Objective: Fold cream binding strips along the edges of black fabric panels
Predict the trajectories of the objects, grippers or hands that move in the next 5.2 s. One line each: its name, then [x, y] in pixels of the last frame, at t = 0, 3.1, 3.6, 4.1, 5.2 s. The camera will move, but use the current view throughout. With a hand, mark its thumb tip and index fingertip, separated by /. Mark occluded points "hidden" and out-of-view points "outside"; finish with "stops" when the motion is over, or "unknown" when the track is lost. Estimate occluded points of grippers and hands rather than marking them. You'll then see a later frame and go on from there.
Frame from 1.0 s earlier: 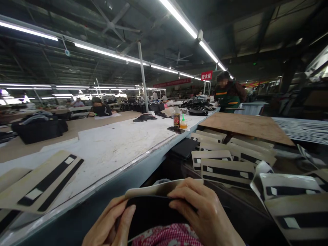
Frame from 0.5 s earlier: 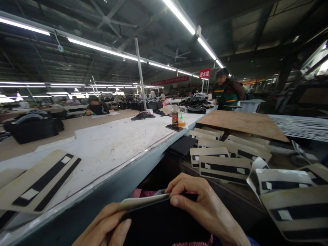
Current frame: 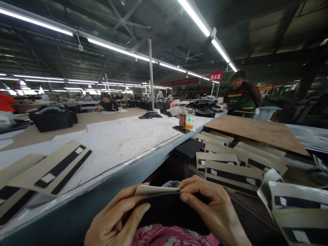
black fabric panel with cream backing: [164, 208] [152, 222] [163, 218] stops
left hand: [143, 200]/[148, 203] [131, 198]/[127, 211] [141, 194]/[145, 189] [145, 193]/[147, 191] [140, 187]/[149, 190]

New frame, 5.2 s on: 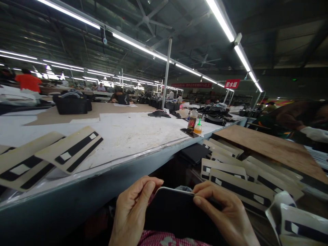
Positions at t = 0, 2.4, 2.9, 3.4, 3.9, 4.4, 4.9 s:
black fabric panel with cream backing: [173, 214] [183, 232] [185, 232] [183, 226] [182, 226] [179, 221] [174, 205]
right hand: [193, 195]/[197, 207] [190, 209]/[193, 215] [186, 207]/[191, 213] [178, 205]/[189, 202] [175, 208]/[190, 203] [175, 198]/[189, 198] [182, 189]/[177, 197]

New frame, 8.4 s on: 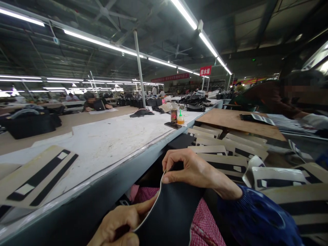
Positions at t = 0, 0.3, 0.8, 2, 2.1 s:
black fabric panel with cream backing: [169, 214] [170, 207] [168, 203] [158, 193] [160, 196]
right hand: [155, 183]/[171, 178] [159, 169]/[172, 170] [163, 171]/[171, 172] [164, 174]/[157, 176] [164, 171]/[159, 175]

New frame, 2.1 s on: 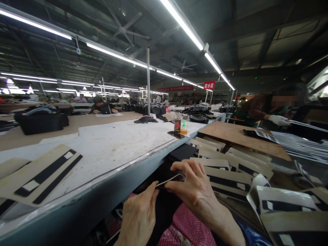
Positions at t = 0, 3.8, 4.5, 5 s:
black fabric panel with cream backing: [164, 205] [178, 227] [179, 224] [173, 227]
right hand: [170, 180]/[164, 184] [173, 201]/[171, 199] [185, 188]/[172, 200] [173, 191]/[173, 204]

